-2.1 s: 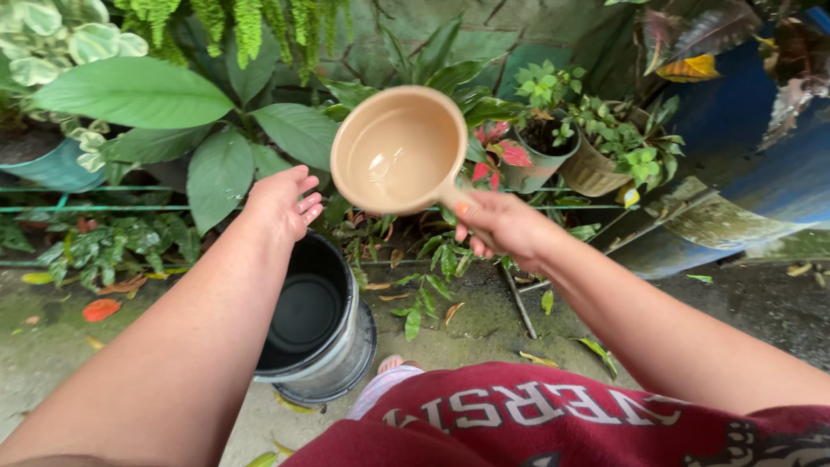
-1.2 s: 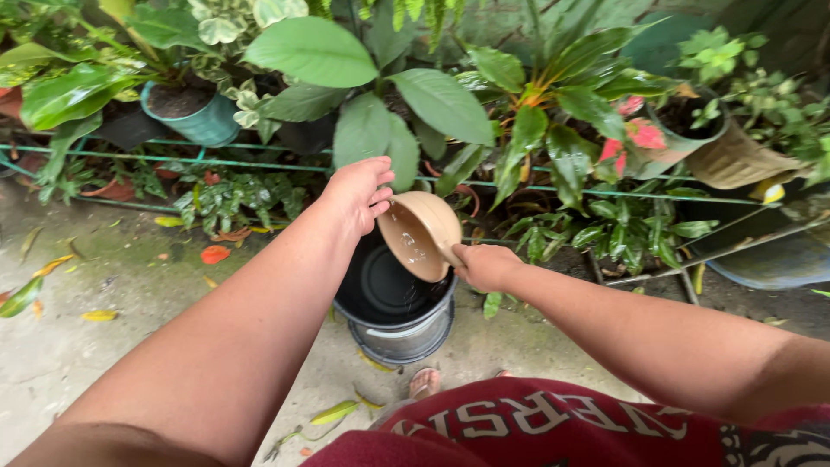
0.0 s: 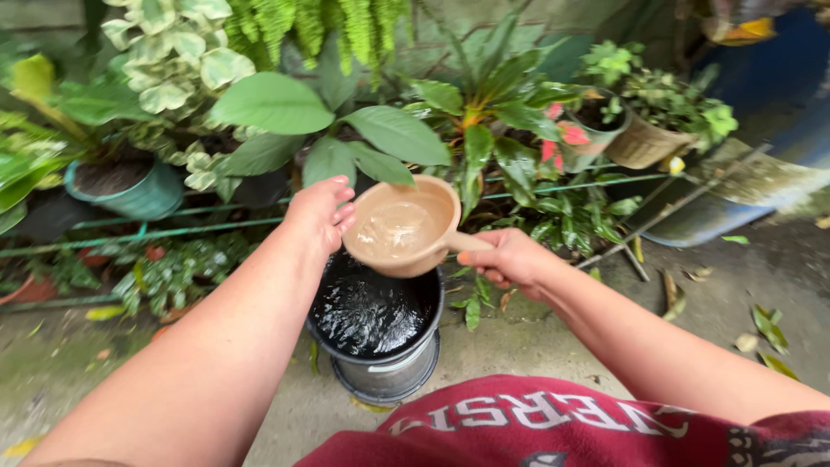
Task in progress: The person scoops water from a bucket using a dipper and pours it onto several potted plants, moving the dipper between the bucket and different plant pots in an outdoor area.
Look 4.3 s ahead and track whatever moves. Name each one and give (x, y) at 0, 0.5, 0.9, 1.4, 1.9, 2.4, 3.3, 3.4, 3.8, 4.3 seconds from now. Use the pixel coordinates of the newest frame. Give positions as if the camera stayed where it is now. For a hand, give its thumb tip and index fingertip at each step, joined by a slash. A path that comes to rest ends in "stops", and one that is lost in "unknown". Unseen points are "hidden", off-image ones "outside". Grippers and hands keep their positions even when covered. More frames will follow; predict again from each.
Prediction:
beige plastic dipper: (401, 224) (607, 150) outside outside outside outside outside outside outside outside
left hand: (342, 184)/(345, 180) (462, 169)/(468, 167) (579, 149)/(581, 151) (755, 88)/(742, 95) (794, 74)/(781, 78) (735, 103)/(740, 108) (796, 46)/(791, 51) (786, 49)/(779, 59) (754, 82)/(758, 81) (693, 110)/(687, 108)
right hand: (462, 260)/(462, 259) (673, 213)/(662, 210) outside outside outside outside outside outside outside outside

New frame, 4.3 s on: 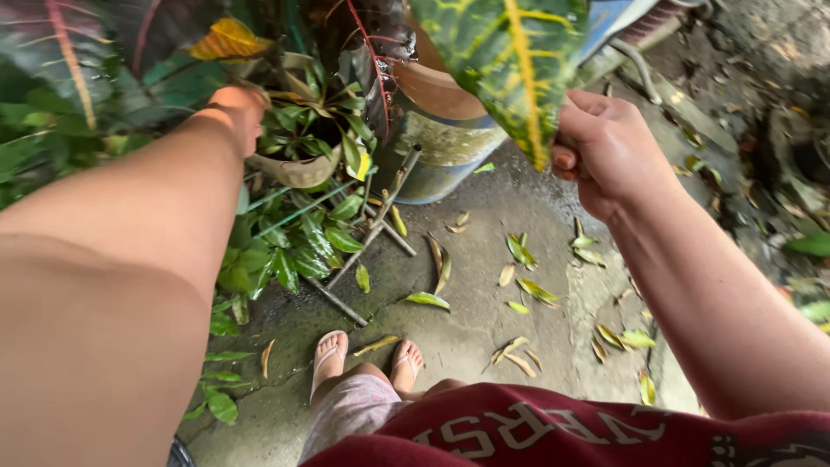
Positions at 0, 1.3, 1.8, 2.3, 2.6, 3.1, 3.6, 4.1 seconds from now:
beige plastic dipper: (454, 67) (464, 60) (470, 98) (426, 122) (420, 106) (410, 90) (421, 92) (423, 110)
left hand: (261, 110)/(259, 104) (334, 169)/(333, 155) (353, 187)/(356, 175) (288, 141)/(294, 138) (263, 109)/(265, 107) (305, 87)/(290, 80) (290, 90)/(278, 103) (288, 134)/(280, 138)
right hand: (541, 115)/(535, 121) (546, 126)/(542, 129) (532, 161)/(527, 165) (488, 200)/(479, 193) (489, 187)/(477, 175) (480, 171)/(471, 163) (487, 175)/(477, 164) (491, 188)/(483, 182)

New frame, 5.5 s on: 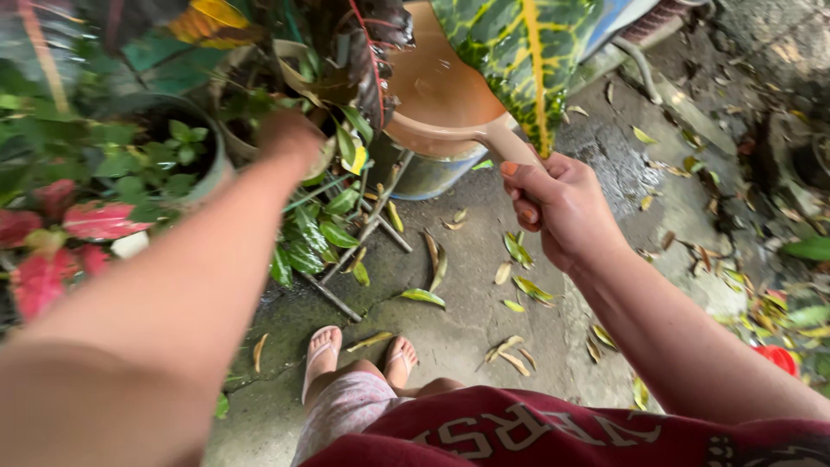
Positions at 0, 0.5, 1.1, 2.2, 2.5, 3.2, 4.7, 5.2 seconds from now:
beige plastic dipper: (441, 83) (439, 83) (441, 60) (438, 79) (453, 86) (461, 89) (408, 30) (408, 27)
long tan-brown dead leaf: (301, 80) (301, 80) (301, 80) (269, 78) (293, 120) (420, 203) (442, 311) (442, 311)
left hand: (320, 122)/(304, 112) (378, 202)/(392, 190) (303, 115)/(300, 103) (265, 109)/(252, 91) (297, 157)/(295, 145) (401, 210)/(399, 181) (255, 70)/(260, 83) (274, 96)/(252, 79)
right hand: (507, 167)/(517, 174) (510, 164)/(515, 172) (506, 146)/(494, 136) (508, 161)/(501, 159) (513, 160)/(509, 163) (516, 164)/(514, 167) (492, 105)/(495, 115) (483, 101)/(483, 109)

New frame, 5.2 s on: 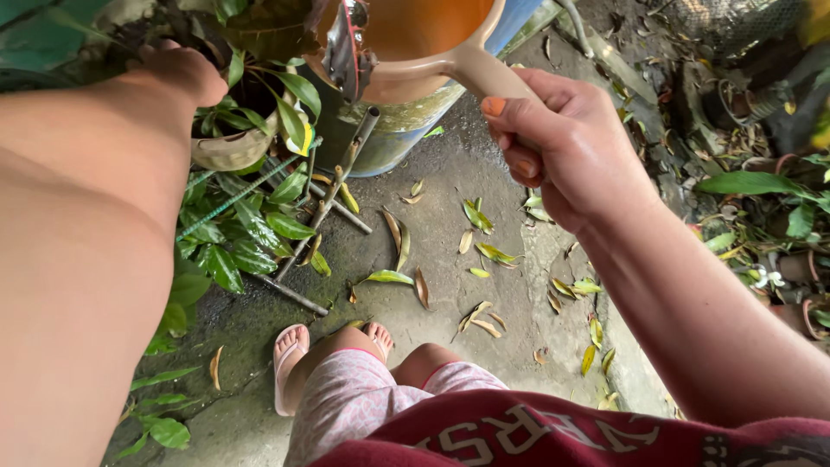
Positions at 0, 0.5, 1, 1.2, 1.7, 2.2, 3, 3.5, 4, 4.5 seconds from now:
beige plastic dipper: (399, 19) (411, 28) (432, 47) (434, 53) (440, 55) (427, 31) (412, 31) (415, 32) (470, 74) (447, 110)
crumpled orange-brown dead leaf: hidden (228, 50) (352, 158) (351, 204) (328, 244) (318, 262) stops
left hand: (217, 81)/(186, 60) (247, 65)/(218, 45) (343, 169)/(348, 161) (336, 195)/(341, 178) (329, 151)/(327, 144) (208, 49)/(212, 43) (213, 61)/(209, 41) (228, 40)/(202, 73) (328, 201)/(326, 191) (236, 188)/(240, 164)
right hand: (491, 106)/(485, 110) (498, 121)/(489, 122) (520, 133)/(525, 144) (528, 138)/(526, 141) (536, 133)/(522, 136) (532, 120)/(529, 124) (500, 107)/(490, 104) (523, 116)/(525, 126) (548, 158)/(536, 159) (531, 180)/(526, 185)

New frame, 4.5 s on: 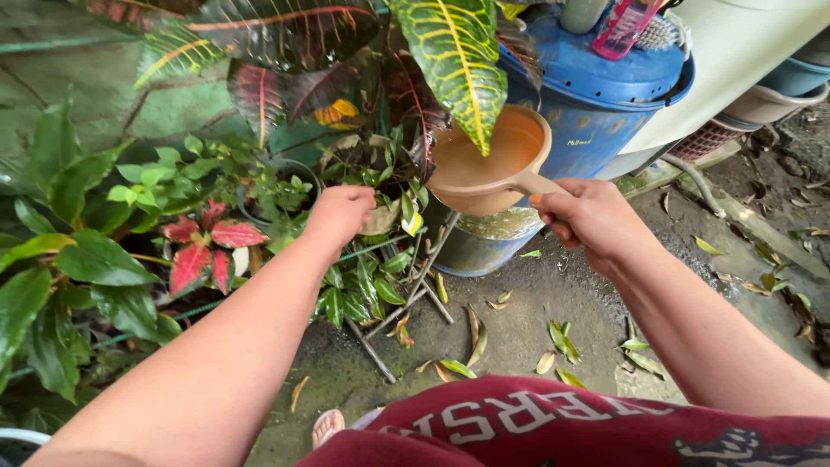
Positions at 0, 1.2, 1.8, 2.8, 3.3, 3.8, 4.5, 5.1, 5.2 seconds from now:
beige plastic dipper: (486, 157) (435, 116) (435, 119) (417, 128) (425, 124) (422, 112) (387, 170) (368, 159) (364, 170)
left hand: (371, 201)/(376, 193) (258, 129)/(273, 132) (249, 131)/(267, 133) (230, 143)/(244, 146) (175, 137)/(209, 161) (192, 157)/(205, 162) (204, 158)/(212, 157) (165, 170)/(176, 164) (167, 176)/(180, 169)
right hand: (535, 201)/(536, 209) (456, 138)/(462, 147) (467, 134)/(474, 148) (459, 143)/(468, 158) (454, 130)/(458, 137) (449, 111)/(459, 120) (414, 184)/(421, 193) (403, 184)/(403, 187) (397, 196)/(398, 198)

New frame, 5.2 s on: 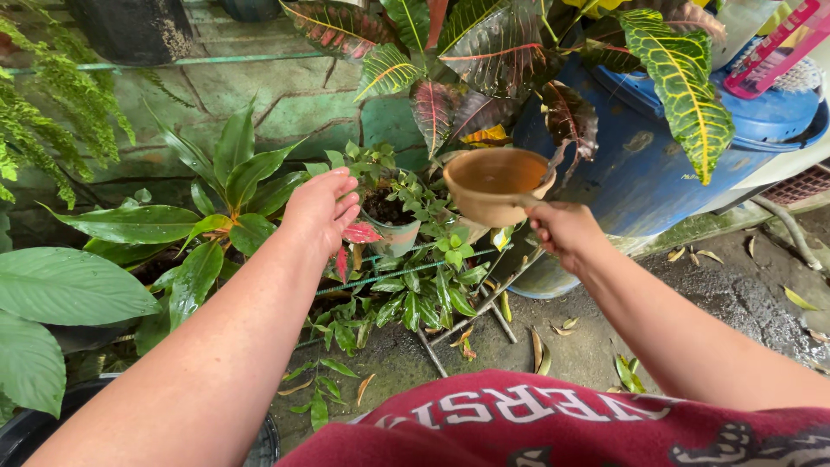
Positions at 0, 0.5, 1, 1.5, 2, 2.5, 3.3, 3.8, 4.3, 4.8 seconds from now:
beige plastic dipper: (499, 184) (475, 178) (451, 154) (441, 152) (453, 156) (454, 138) (521, 176) (528, 118) (510, 106) (519, 98)
left hand: (342, 176)/(346, 170) (360, 206)/(364, 209) (346, 200)/(354, 196) (331, 204)/(338, 200) (340, 184)/(348, 182) (345, 174)/(357, 171) (441, 122)/(428, 131) (422, 151)/(422, 152) (424, 126)/(422, 134) (410, 146)/(411, 149)
right hand: (529, 211)/(527, 213) (505, 211)/(509, 221) (480, 179)/(489, 181) (480, 166)/(482, 172) (480, 178)/(489, 183) (483, 153)/(493, 163) (581, 224)/(582, 234) (588, 176)/(582, 172) (581, 140)/(571, 145) (586, 152)/(578, 148)

